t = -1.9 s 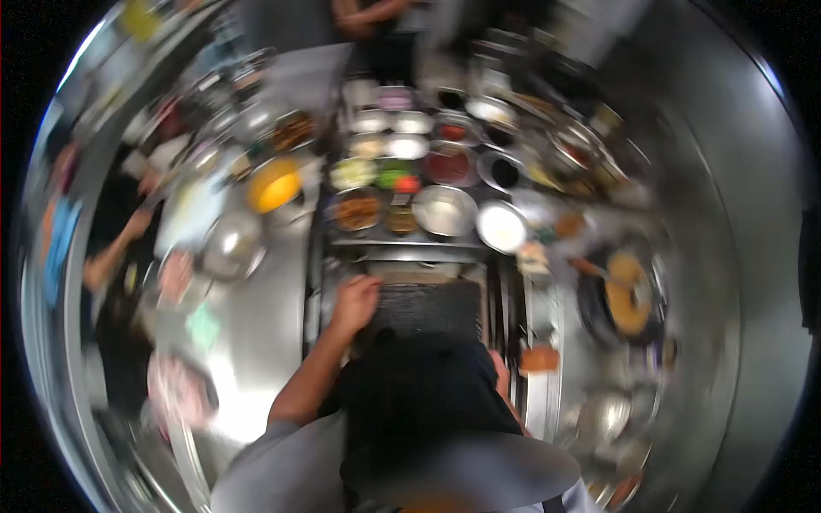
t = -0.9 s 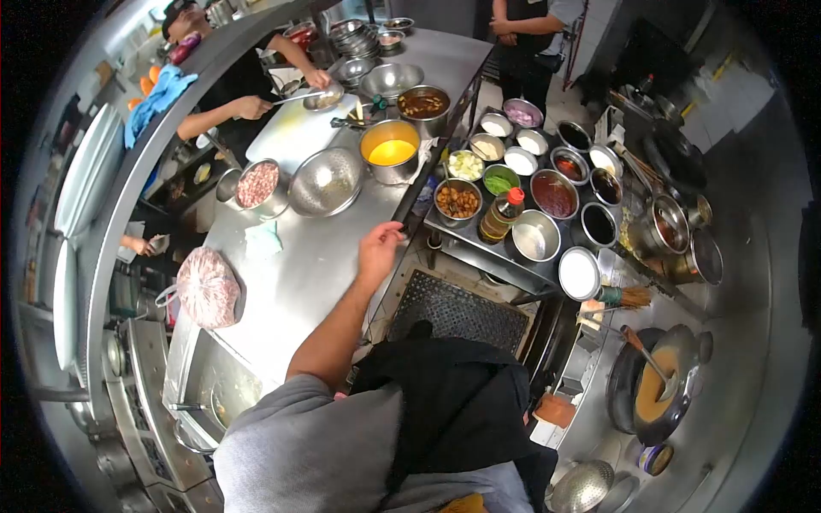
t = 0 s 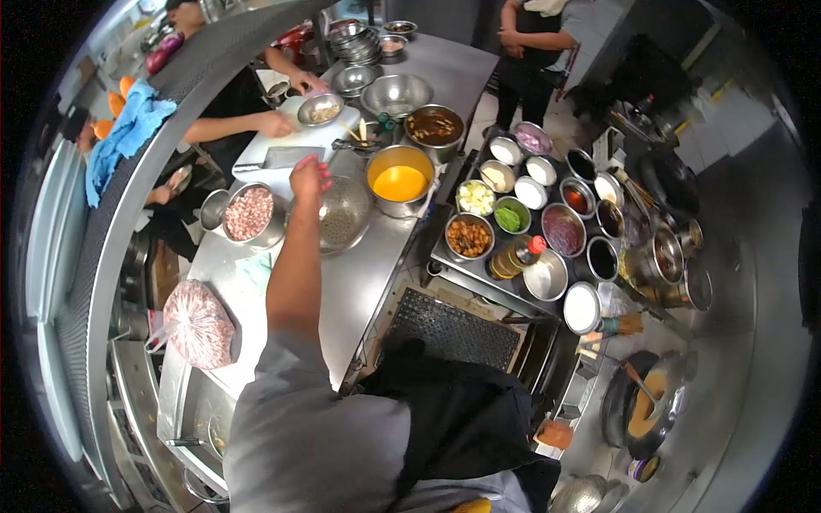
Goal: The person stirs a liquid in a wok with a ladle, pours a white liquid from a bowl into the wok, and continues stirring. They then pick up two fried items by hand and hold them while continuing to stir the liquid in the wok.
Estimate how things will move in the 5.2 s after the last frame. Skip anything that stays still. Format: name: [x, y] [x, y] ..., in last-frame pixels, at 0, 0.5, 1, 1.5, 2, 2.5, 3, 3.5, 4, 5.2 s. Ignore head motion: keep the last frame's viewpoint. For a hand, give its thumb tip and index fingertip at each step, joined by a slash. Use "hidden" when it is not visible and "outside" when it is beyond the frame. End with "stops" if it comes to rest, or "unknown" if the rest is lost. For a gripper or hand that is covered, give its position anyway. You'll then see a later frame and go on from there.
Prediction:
long steel ladle with wooden handle: [643, 387] [643, 387] [643, 387] [643, 387] [653, 391] [664, 391] [659, 393] [649, 382] hidden [672, 398]
small steel bowl for chopped pieces: [321, 110] [321, 110] [321, 163] [608, 383] [683, 443] [683, 433] [643, 453] [433, 313] [331, 305] hidden
left hand: [314, 160]/[317, 156] [310, 135]/[313, 140] [312, 183]/[312, 188] [594, 374]/[592, 371] [628, 382]/[636, 376] [636, 388]/[646, 380] [644, 386]/[641, 385] [609, 405]/[619, 400] [608, 393]/[621, 392] [655, 386]/[653, 384]
right hand: [524, 420]/[522, 417] [515, 416]/[512, 415] [515, 374]/[513, 373] [605, 415]/[605, 414] [665, 453]/[664, 456] [669, 440]/[671, 437] [620, 471]/[622, 472] [455, 327]/[454, 323] [451, 340]/[449, 326] [444, 449]/[441, 445]

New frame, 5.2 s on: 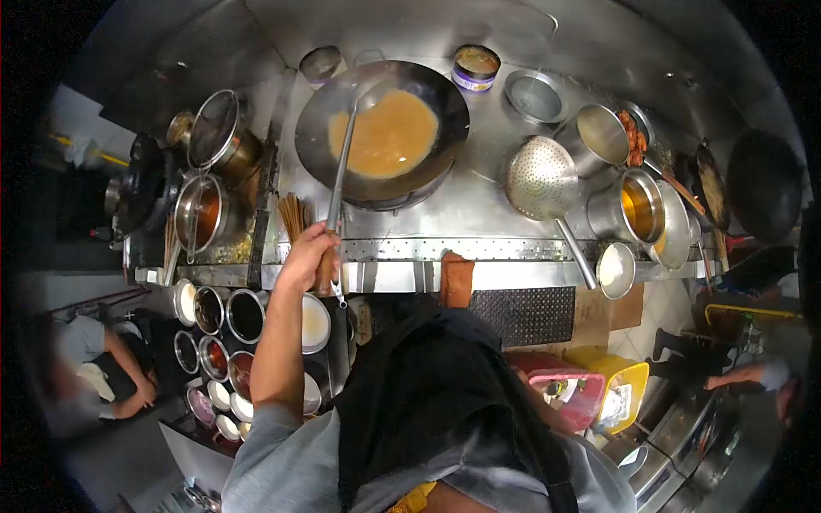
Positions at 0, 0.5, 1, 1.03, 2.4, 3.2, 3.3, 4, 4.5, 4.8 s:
long steel ladle with wooden handle: [343, 169] [340, 187] [340, 191] [337, 192] [361, 188] [344, 183] [354, 189] [304, 180] [328, 193] [308, 192]
steel bowl of white slurry: [616, 269] [616, 269] [616, 269] [616, 269] [617, 272] [625, 232] [610, 205] [458, 52] [414, 28] [397, 25]
left hand: [333, 230]/[335, 226] [335, 232]/[340, 223] [335, 237]/[337, 227] [334, 237]/[336, 227] [351, 250]/[353, 235] [341, 238]/[337, 217] [340, 241]/[343, 226] [310, 247]/[309, 220] [331, 246]/[333, 231] [311, 255]/[320, 240]
right hand: [505, 367]/[503, 366] [502, 373]/[499, 371] [507, 370]/[503, 372] [507, 371]/[503, 372] [613, 290]/[607, 293] [636, 272]/[632, 275] [627, 248]/[622, 250] [496, 72]/[503, 82] [450, 35]/[460, 43] [430, 31]/[441, 36]

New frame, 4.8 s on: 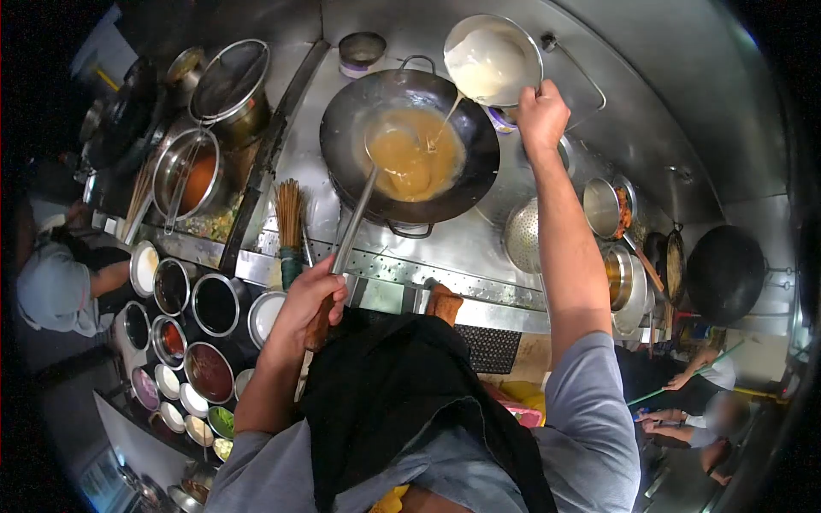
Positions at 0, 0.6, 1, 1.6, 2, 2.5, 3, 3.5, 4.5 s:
long steel ladle with wooden handle: [361, 209] [347, 158] [370, 202] [353, 182] [365, 192] [373, 206] [355, 171] [384, 217] [348, 160]
steel bowl of white slurry: [493, 60] [459, 35] [494, 62] [506, 109] [527, 128] [531, 140] [534, 148] [540, 152] [444, 67]
left hand: [344, 278]/[351, 261] [339, 227]/[334, 194] [354, 248]/[357, 229] [341, 258]/[333, 222] [356, 245]/[352, 224] [366, 261]/[371, 245] [343, 229]/[339, 197] [366, 258]/[374, 249] [342, 231]/[337, 197]
right hand: [530, 88]/[535, 97] [500, 58]/[507, 70] [529, 90]/[531, 98] [524, 137]/[517, 138] [536, 156]/[531, 157] [539, 169]/[534, 169] [545, 177]/[538, 176] [549, 179]/[543, 181] [480, 90]/[486, 97]

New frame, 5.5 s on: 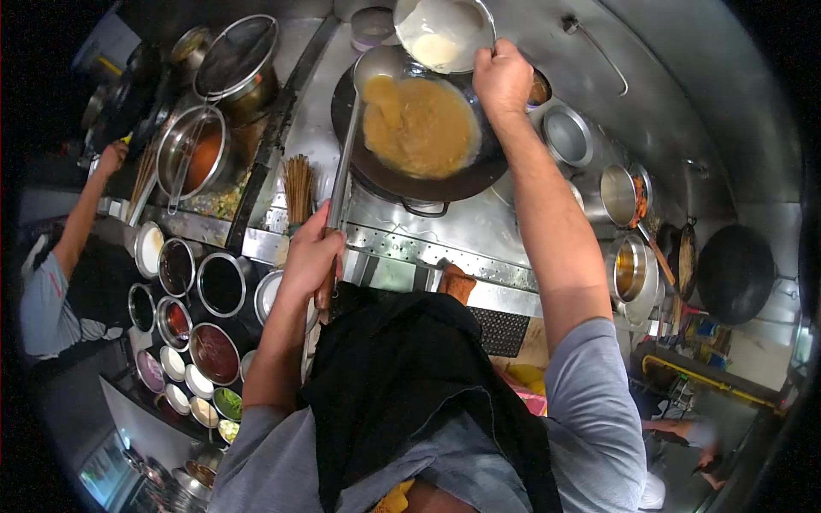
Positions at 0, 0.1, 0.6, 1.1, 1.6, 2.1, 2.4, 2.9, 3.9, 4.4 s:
long steel ladle with wooden handle: [344, 169] [344, 155] [366, 165] [360, 176] [367, 136] [387, 190] [364, 171] [370, 134] [360, 159] [370, 172]
steel bowl of white slurry: [444, 29] [438, 27] [467, 27] [481, 36] [470, 29] [499, 47] [487, 44] [470, 35] [482, 61] [462, 53]
left hand: [342, 235]/[337, 202] [342, 225]/[334, 192] [359, 219]/[352, 192] [355, 241]/[354, 214] [356, 195]/[349, 162] [371, 235]/[377, 221] [360, 238]/[358, 209] [360, 203]/[353, 172] [356, 233]/[352, 198] [362, 224]/[357, 196]
right hand: [485, 50]/[493, 58] [480, 45]/[488, 54] [507, 49]/[512, 56] [517, 58]/[523, 66] [510, 50]/[515, 58] [533, 71]/[539, 79] [523, 66]/[529, 74] [509, 58]/[516, 66] [519, 84]/[524, 91] [500, 79]/[510, 82]

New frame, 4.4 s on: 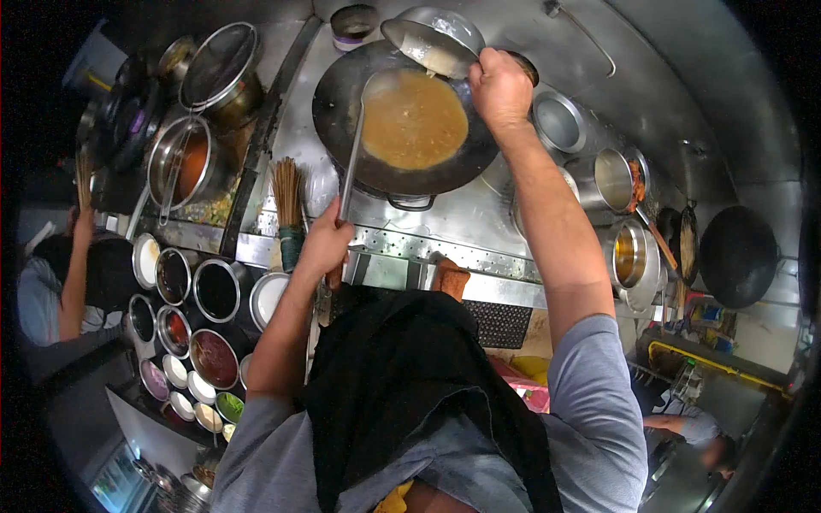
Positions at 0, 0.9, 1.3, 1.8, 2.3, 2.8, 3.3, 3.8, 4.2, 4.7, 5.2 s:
long steel ladle with wooden handle: [351, 169] [333, 155] [347, 145] [355, 185] [336, 147] [388, 212] [408, 198] [413, 187] [380, 213] [408, 197] [419, 184]
steel bowl of white slurry: [434, 42] [432, 38] [428, 39] [462, 52] [484, 88] [565, 243] [508, 507] hidden hidden hidden hidden
left hand: [346, 222]/[340, 194] [329, 225]/[327, 191] [340, 214]/[329, 180] [347, 249]/[353, 227] [326, 224]/[325, 186] [356, 242]/[371, 233] [394, 220]/[387, 234] [395, 227]/[398, 224] [363, 242]/[368, 237] [388, 262]/[390, 244] [406, 252]/[403, 229]
right hand: [475, 65]/[485, 67] [475, 61]/[486, 63] [471, 66]/[482, 66] [501, 80]/[507, 84] [488, 120]/[484, 120] [553, 281]/[551, 278] [491, 511]/[486, 510] [511, 495]/[508, 491] [496, 374]/[495, 374] [454, 285]/[446, 281] [441, 267]/[433, 263]

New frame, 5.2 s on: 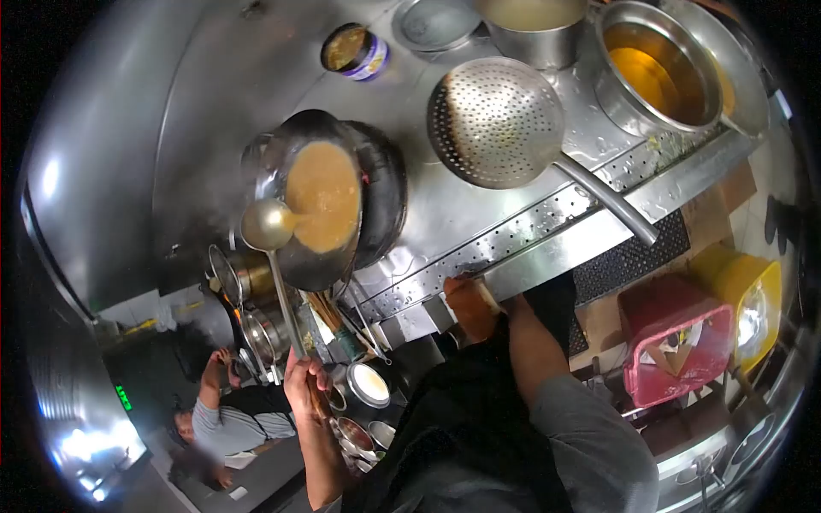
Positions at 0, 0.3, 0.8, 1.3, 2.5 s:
long steel ladle with wooden handle: [285, 305] [290, 295] [307, 307] [299, 311] [294, 307]
left hand: [306, 360]/[303, 341] [308, 352]/[305, 340] [327, 359]/[325, 343] [317, 348]/[314, 328] [304, 339]/[306, 328]
right hand: [493, 260]/[487, 259] [494, 262]/[489, 260] [565, 285]/[564, 283] [619, 335]/[616, 338] [579, 356]/[586, 346]

